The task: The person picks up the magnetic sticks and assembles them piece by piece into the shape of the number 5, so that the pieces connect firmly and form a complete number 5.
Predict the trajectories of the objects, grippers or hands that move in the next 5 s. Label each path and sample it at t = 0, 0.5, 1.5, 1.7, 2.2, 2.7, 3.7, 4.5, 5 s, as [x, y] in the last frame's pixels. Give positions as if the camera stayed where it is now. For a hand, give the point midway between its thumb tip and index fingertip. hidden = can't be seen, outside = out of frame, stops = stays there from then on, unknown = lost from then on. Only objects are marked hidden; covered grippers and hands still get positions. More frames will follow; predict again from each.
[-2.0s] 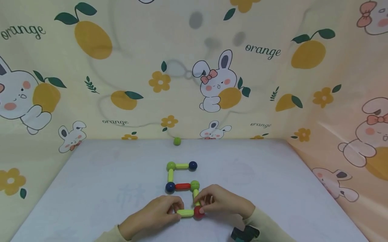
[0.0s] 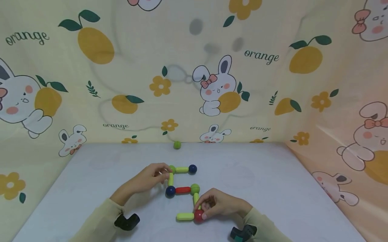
green magnetic ball: [177, 145] [177, 145] [177, 145] [178, 145] [178, 146] [180, 153] [171, 155] [164, 183] [165, 201]
left hand: [174, 173] [176, 157] [180, 145] [180, 145] [180, 147] [185, 152] [177, 154] [170, 182] [172, 200]

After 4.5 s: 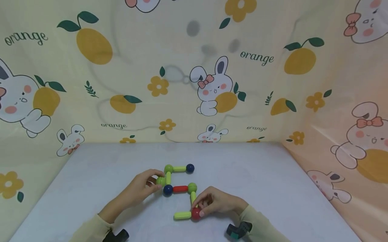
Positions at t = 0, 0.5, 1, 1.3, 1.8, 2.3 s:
green magnetic ball: [161, 182] [163, 199] [166, 212] [168, 215] stops
left hand: [167, 180] [169, 199] [173, 211] [175, 215] stops

